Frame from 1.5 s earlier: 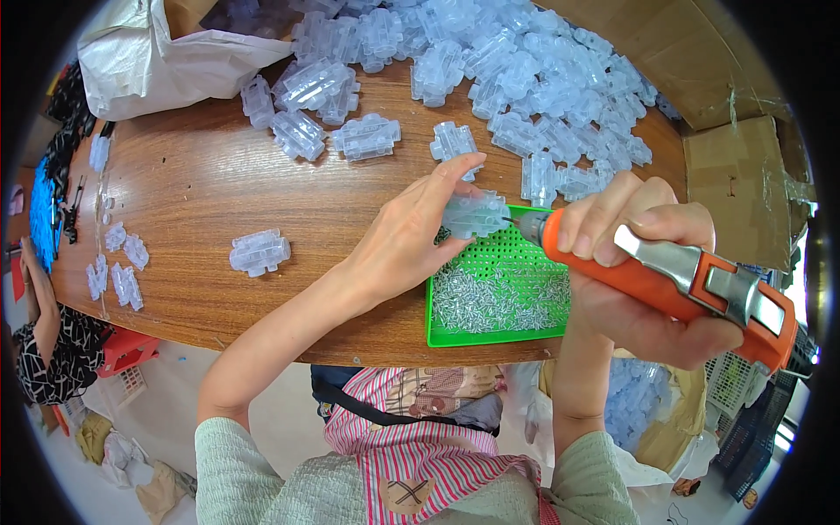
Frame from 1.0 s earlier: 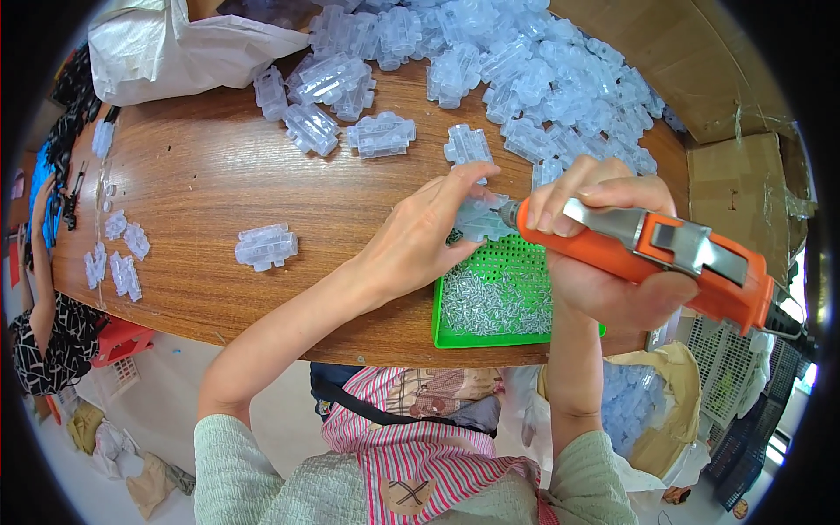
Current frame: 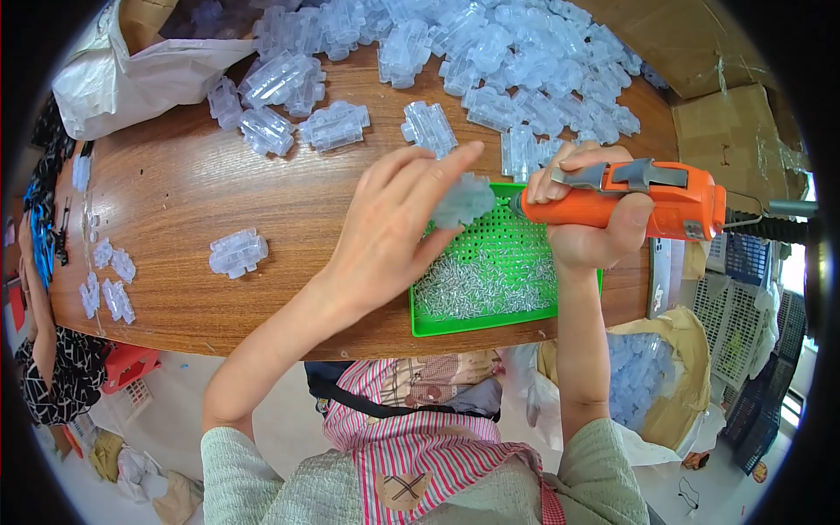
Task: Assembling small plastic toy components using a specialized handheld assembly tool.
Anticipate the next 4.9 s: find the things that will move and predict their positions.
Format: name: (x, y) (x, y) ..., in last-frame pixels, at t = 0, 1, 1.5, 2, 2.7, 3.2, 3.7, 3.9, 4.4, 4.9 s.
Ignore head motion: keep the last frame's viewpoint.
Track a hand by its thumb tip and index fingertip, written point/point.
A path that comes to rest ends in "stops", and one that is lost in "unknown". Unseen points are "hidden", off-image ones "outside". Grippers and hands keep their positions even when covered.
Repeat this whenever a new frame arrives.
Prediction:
orange electric screwdriver: (619, 202) (658, 270) (604, 224) (679, 198) (595, 199) (585, 203) (675, 263) (674, 262) (695, 281) (648, 242)
translucent blue plastic toy part: (462, 202) (443, 196) (433, 194) (383, 194) (283, 225) stops
translucent blue plastic toy part: (333, 126) (333, 126) (333, 126) (333, 126) (359, 123) (448, 171) (449, 178) (447, 178) (460, 193) (465, 194)
left hand: (446, 229)/(477, 153) (455, 222)/(446, 138) (452, 219)/(447, 142) (407, 229)/(393, 161) (357, 148)/(355, 103) (438, 160)/(435, 140) (442, 194)/(452, 144) (449, 216)/(447, 139) (438, 222)/(476, 125) (447, 221)/(452, 129)
right hand: (653, 206)/(566, 159) (731, 361)/(645, 196) (657, 303)/(518, 150) (763, 250)/(644, 120) (643, 229)/(519, 166) (629, 233)/(510, 169) (736, 377)/(657, 199) (741, 377)/(662, 194) (755, 394)/(714, 221) (702, 362)/(610, 174)

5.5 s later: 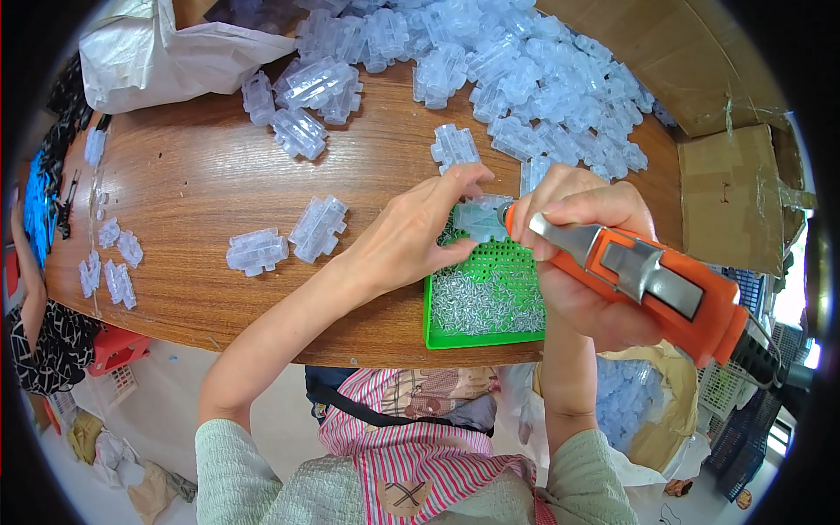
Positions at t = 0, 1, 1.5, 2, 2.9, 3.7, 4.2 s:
orange electric screwdriver: (625, 273) (619, 245) (650, 279) (627, 260) (660, 263) (628, 242) (647, 275)
translucent blue plastic toy part: (482, 218) (404, 207) (363, 202) stops
translucent blue plastic toy part: (455, 150) (476, 169) (482, 218) (474, 219) (346, 310) stops
translucent blue plastic toy part: (315, 84) (315, 84) (315, 84) (315, 84) (315, 84) (488, 215) (483, 218)
left hand: (467, 241)/(484, 172) (451, 194)/(488, 150) (466, 244)/(498, 157) (471, 243)/(493, 158) (367, 184)/(360, 123) (468, 239)/(499, 183) (472, 241)/(490, 173)
right hand: (593, 257)/(574, 213) (655, 281)/(559, 209) (703, 353)/(619, 232) (688, 322)/(576, 198) (706, 310)/(624, 210) (657, 269)/(582, 201) (698, 370)/(609, 212)

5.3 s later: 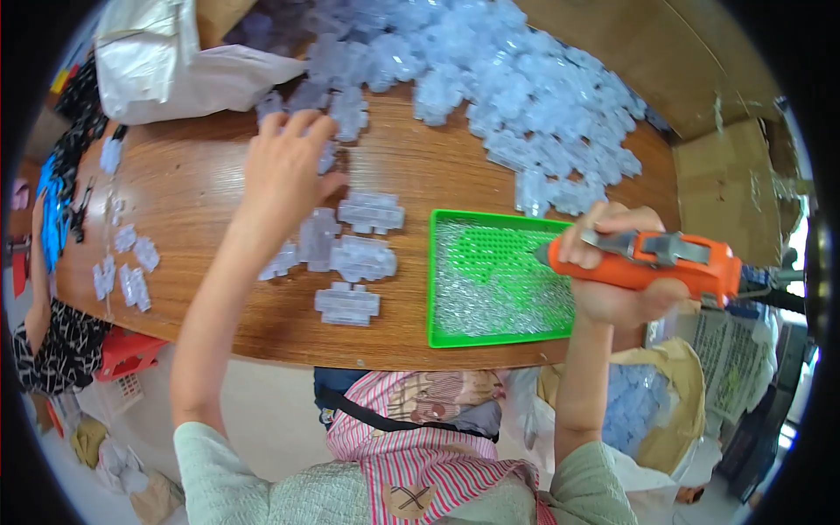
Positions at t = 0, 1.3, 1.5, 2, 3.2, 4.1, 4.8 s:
orange electric screwdriver: (643, 261) (644, 285) (618, 246) (604, 245) (587, 245) (624, 248) (677, 290)
translucent blue plastic toy part: (323, 156) (481, 224) (480, 223) (473, 224) (329, 221) stops
translucent blue plastic toy part: (348, 113) (348, 113) (348, 113) (348, 113) (474, 207) (481, 226) (487, 228)
left hand: (331, 167)/(329, 127) (468, 250)/(481, 184) (467, 248)/(482, 182) (470, 246)/(481, 192) (453, 229)/(498, 157) (482, 252)/(492, 162) (476, 234)/(492, 217)
right hand: (684, 309)/(599, 217) (698, 385)/(627, 233) (688, 328)/(577, 194) (614, 271)/(556, 199) (616, 270)/(525, 214) (684, 343)/(585, 195) (721, 391)/(679, 243)

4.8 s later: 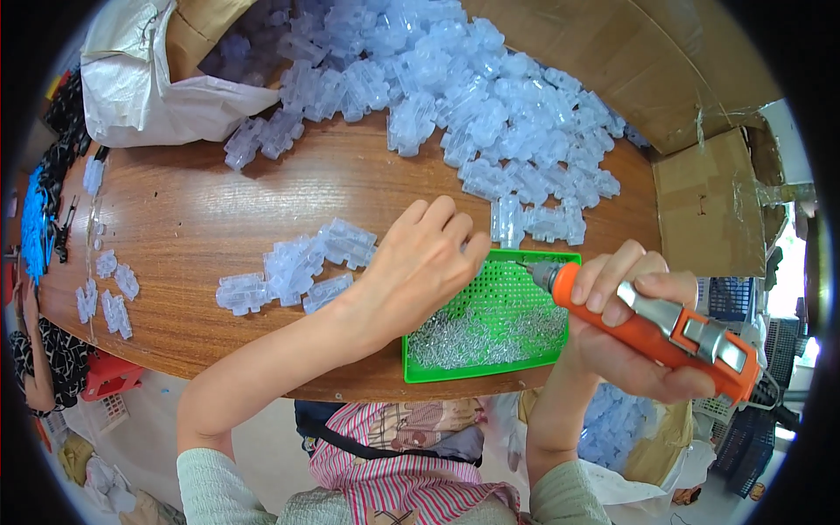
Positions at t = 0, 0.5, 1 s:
orange electric screwdriver: (652, 327) (609, 310) (601, 300)
left hand: (446, 268)/(461, 251) (462, 282)/(465, 197) (463, 282)/(470, 219)
right hand: (700, 420)/(655, 282) (657, 409)/(573, 257) (664, 399)/(568, 241)

